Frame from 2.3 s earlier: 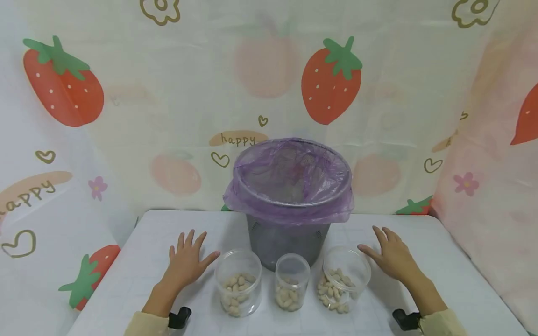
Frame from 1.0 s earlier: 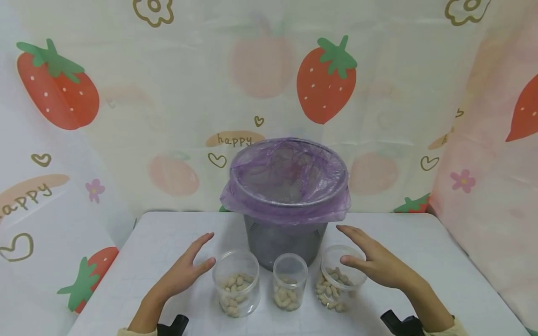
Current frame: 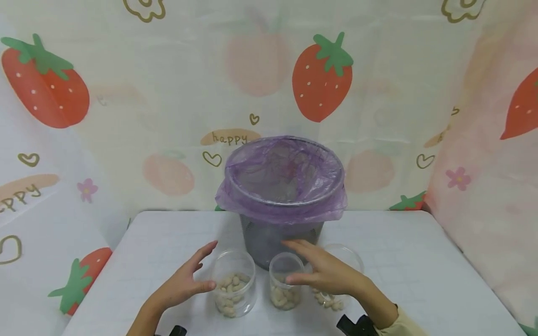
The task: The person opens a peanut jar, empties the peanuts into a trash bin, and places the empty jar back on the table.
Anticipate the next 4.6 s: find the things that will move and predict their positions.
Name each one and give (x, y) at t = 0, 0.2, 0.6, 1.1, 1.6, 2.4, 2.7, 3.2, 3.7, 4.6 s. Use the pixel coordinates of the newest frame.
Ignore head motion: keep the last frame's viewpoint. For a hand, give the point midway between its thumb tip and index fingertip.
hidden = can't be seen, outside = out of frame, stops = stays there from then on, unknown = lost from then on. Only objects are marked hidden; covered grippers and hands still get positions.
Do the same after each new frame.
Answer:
wide clear plastic peanut jar: (235, 286) (235, 286) (235, 286) (235, 286) (235, 286) (231, 285) (231, 285) (226, 281) (227, 272) (258, 249)
clear round plastic jar lid: (233, 271) (233, 271) (233, 271) (233, 271) (233, 271) (231, 271) (230, 272) (226, 267) (225, 257) (257, 230)
left hand: (220, 253) (220, 256) (220, 261) (220, 263) (220, 264) (224, 266) (224, 266) (219, 261) (219, 254) (247, 232)
right hand: (280, 252) (270, 254) (253, 255) (239, 258) (235, 258) (239, 267) (234, 270) (228, 266) (229, 257) (261, 235)

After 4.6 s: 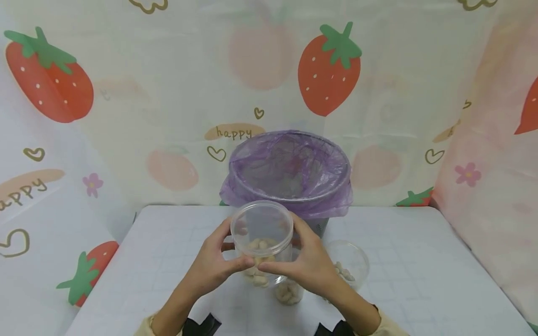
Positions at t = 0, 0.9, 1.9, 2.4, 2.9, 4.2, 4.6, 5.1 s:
wide clear plastic peanut jar: (262, 245) (295, 253) (295, 258) (298, 259) (296, 262) stops
clear round plastic jar lid: (261, 227) (299, 233) (298, 237) (302, 240) (301, 242) (298, 250) (298, 248) (298, 245)
left hand: (251, 229) (283, 241) (284, 244) (290, 245) (293, 247) (293, 255) (291, 247) (292, 247)
right hand: (265, 231) (300, 241) (316, 229) (292, 231) (282, 237) (288, 254) (279, 248) (284, 241)

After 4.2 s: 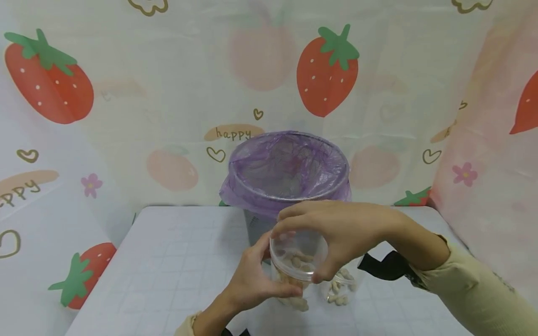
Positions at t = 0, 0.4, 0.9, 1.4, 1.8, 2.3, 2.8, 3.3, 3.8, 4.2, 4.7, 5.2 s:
clear round plastic jar lid: (298, 248) (299, 245) (298, 243) (298, 242) (300, 241) (298, 247) (296, 236) (307, 216) (314, 213) (316, 209) (320, 204) (329, 191)
right hand: (289, 253) (279, 246) (284, 239) (279, 241) (279, 232) (287, 247) (275, 230) (287, 212) (293, 209) (295, 207) (297, 202) (307, 189)

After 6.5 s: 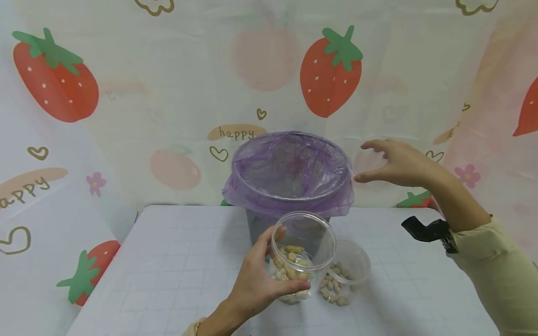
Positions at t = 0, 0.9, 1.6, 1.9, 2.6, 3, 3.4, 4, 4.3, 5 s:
clear round plastic jar lid: (370, 166) (378, 183) (370, 204) (368, 210) (365, 225) (364, 227) stops
right hand: (347, 164) (362, 180) (356, 200) (354, 206) (351, 217) (350, 219) (350, 220) (352, 214) (356, 210) (361, 190)

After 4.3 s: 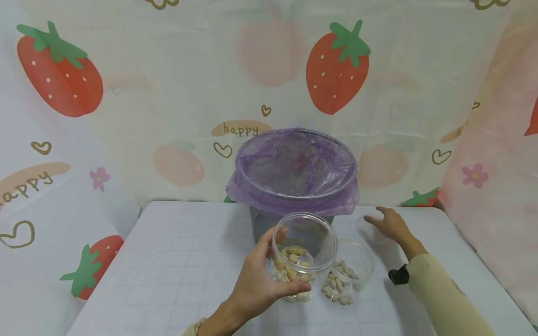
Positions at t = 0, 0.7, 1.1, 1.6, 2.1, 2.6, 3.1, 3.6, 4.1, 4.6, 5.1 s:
wide clear plastic peanut jar: (301, 256) (300, 257) (301, 256) (301, 256) (301, 257) (300, 257) (300, 257) (298, 257) (293, 253) (263, 236) (228, 216)
left hand: (292, 247) (291, 246) (292, 246) (292, 246) (291, 247) (291, 247) (291, 247) (289, 247) (285, 244) (256, 227) (224, 210)
right hand: (360, 209) (366, 189) (369, 178) (365, 168) (355, 163) (344, 167) (342, 168) (342, 167) (342, 166) (342, 165) (343, 162)

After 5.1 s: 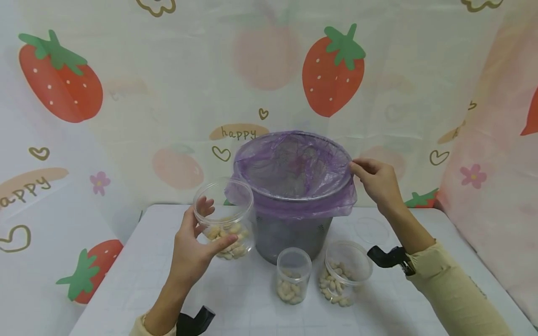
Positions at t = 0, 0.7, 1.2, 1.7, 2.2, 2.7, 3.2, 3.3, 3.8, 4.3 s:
wide clear plastic peanut jar: (225, 219) (199, 195) (192, 164) (205, 143) (219, 127) (229, 131) (233, 131) stops
left hand: (221, 213) (198, 190) (194, 161) (206, 143) (216, 133) (226, 135) (232, 136) stops

